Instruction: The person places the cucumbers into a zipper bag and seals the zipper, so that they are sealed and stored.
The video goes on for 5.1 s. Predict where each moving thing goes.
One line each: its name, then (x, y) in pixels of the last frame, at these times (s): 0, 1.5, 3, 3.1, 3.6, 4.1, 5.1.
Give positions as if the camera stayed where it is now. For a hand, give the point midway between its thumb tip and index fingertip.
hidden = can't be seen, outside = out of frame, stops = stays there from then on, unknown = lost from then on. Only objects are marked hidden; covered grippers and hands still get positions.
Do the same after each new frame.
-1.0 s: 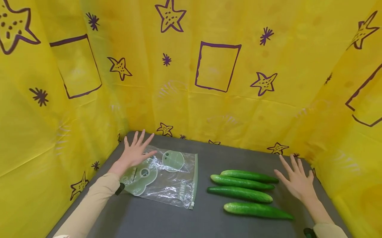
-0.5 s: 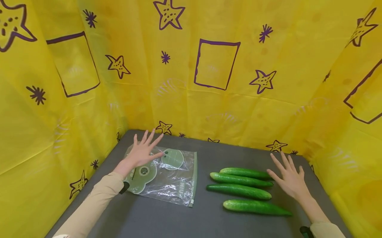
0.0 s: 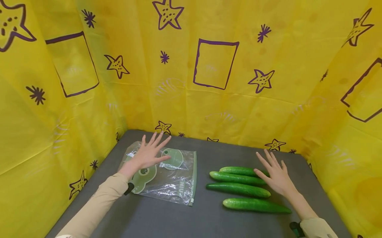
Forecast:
left hand: (166, 148) (188, 163) (189, 179) (189, 179) (189, 181) (189, 181) (185, 170)
right hand: (254, 163) (207, 178) (191, 193) stops

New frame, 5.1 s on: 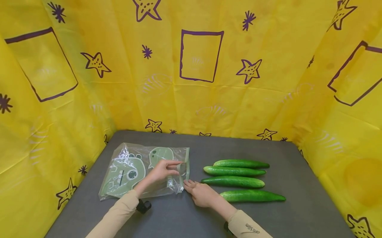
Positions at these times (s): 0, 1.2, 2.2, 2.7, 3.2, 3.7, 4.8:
left hand: (177, 169) (170, 163) stops
right hand: (183, 192) (183, 191) (183, 189) (186, 182) (200, 175) (228, 169) (273, 188)

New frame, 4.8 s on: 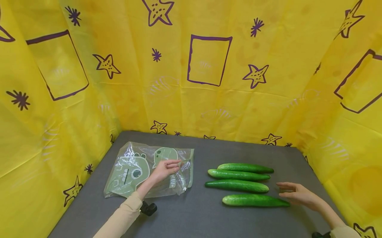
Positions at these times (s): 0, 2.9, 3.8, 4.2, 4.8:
green cucumber: (255, 200) (256, 184) (236, 176) (227, 176) (218, 181)
right hand: (278, 192) (280, 187) (256, 179) (248, 179) (236, 182)

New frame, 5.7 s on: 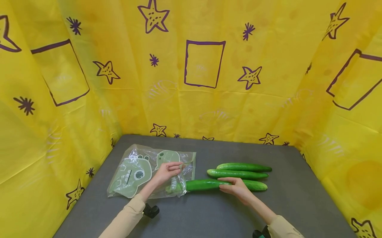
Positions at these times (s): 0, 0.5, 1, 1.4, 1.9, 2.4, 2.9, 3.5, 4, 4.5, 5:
green cucumber: (199, 185) (192, 187) (188, 185) (180, 183) (170, 182) (164, 182) stops
right hand: (216, 185) (209, 187) (205, 187) (196, 186) (186, 184) (181, 188) (181, 189) (180, 189) (181, 189) (189, 191) (199, 195)

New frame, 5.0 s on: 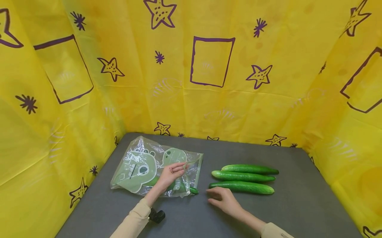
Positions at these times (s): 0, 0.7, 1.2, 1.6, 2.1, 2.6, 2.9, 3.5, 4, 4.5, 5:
green cucumber: (242, 187) (242, 187) (242, 187) (242, 187) (242, 187) (242, 187) (240, 187) (241, 187) (241, 184) (240, 177) (233, 176)
right hand: (204, 198) (228, 197) (244, 194) (258, 188) (269, 190) (261, 190) (260, 189) (260, 190) (261, 190) (261, 186) (254, 184)

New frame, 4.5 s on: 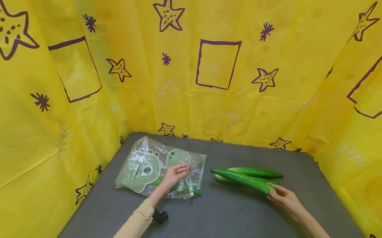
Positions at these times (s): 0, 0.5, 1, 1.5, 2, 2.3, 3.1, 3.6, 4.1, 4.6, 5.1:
green cucumber: (244, 180) (237, 178) (229, 183) (219, 184) (210, 183) (206, 183) (194, 181) (185, 179) (178, 177) (175, 176) (174, 176)
right hand: (266, 190) (258, 187) (249, 189) (239, 189) (229, 187) (225, 188) (212, 187) (201, 185) (194, 182) (189, 181) (187, 181)

